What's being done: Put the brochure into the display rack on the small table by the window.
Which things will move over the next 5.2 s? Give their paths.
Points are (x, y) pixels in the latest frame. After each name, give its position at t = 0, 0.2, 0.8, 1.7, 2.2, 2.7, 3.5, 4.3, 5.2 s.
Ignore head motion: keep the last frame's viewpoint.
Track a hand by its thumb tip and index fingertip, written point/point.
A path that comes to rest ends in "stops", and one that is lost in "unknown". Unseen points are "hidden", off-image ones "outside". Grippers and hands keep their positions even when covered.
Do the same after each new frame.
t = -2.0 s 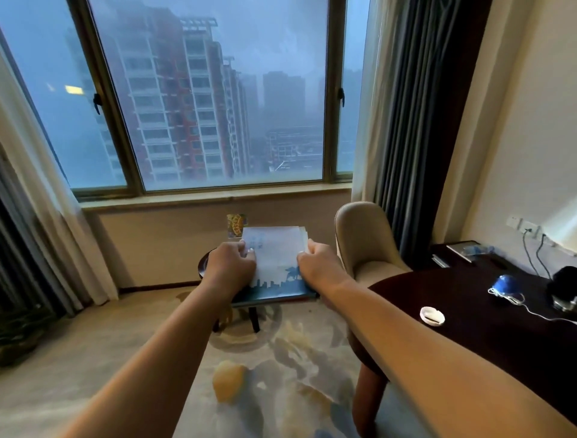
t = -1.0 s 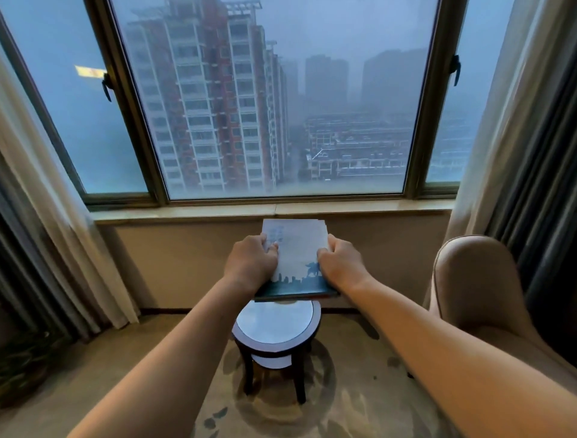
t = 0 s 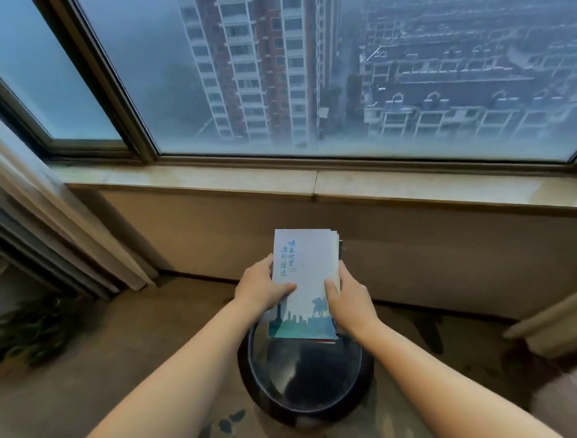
white booklets with teal horseman cover: (306, 283) (309, 302) (306, 333) (309, 359) (310, 358) (309, 334) (311, 326) (326, 260) (321, 277)
left hand: (298, 285)/(290, 266) (299, 300)/(296, 281) (291, 326)/(290, 307) (298, 353)/(293, 334) (300, 346)/(294, 332) (296, 316)/(294, 304) (294, 306)/(301, 302) (310, 240)/(317, 236) (307, 269)/(315, 247)
right hand: (325, 276)/(329, 262) (329, 292)/(331, 277) (316, 328)/(323, 322) (318, 364)/(333, 343) (316, 363)/(327, 349) (313, 327)/(325, 319) (325, 318)/(321, 309) (341, 252)/(335, 242) (328, 275)/(327, 251)

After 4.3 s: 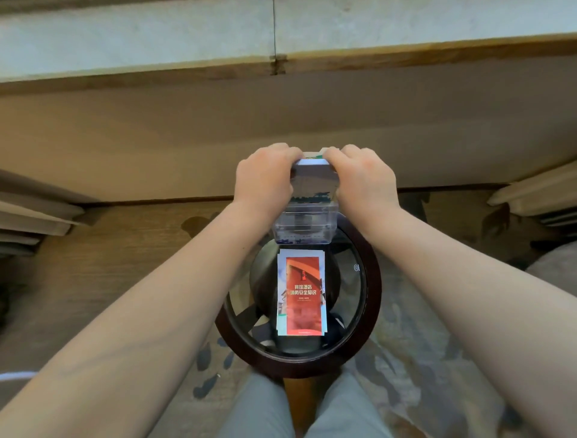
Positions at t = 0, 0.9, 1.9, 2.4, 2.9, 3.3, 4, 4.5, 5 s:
white booklets with teal horseman cover: (313, 181) (305, 199) (302, 181) stops
brochure stack with red cover: (302, 293) (302, 293) (300, 291) (303, 292) (308, 307) (307, 302) (303, 282) (297, 220) (297, 214)
left hand: (287, 167)/(300, 154) (286, 204)/(294, 166) (284, 281)/(274, 244) (302, 288)/(271, 263) (301, 291)/(288, 284) (302, 285)/(295, 276) (295, 254)/(298, 245) (287, 210)/(292, 191) (290, 219)/(293, 201)
right hand: (347, 178)/(333, 159) (320, 210)/(316, 169) (318, 285)/(323, 245) (309, 294)/(331, 273) (318, 292)/(323, 284) (321, 288)/(326, 252) (312, 260)/(306, 244) (312, 212)/(310, 197) (306, 226)/(304, 202)

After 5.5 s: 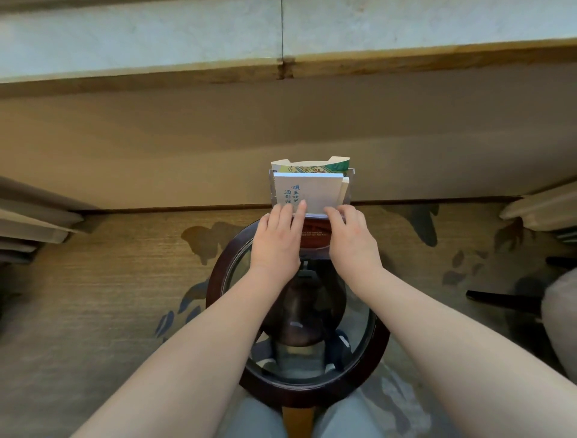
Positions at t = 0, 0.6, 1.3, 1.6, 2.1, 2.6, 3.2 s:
brochure stack with red cover: (314, 233) (312, 231) (313, 227) (305, 226) stops
left hand: (299, 246)/(300, 199) (297, 246)/(295, 199) (289, 267)/(276, 227) (282, 267)/(268, 226) (285, 241)/(264, 202) (288, 239)/(261, 199) (294, 235)/(285, 191)
right hand: (323, 245)/(329, 208) (329, 242)/(341, 198) (331, 268)/(343, 231) (323, 277)/(330, 231) (313, 242)/(341, 202) (305, 244)/(330, 202) (311, 232)/(319, 190)

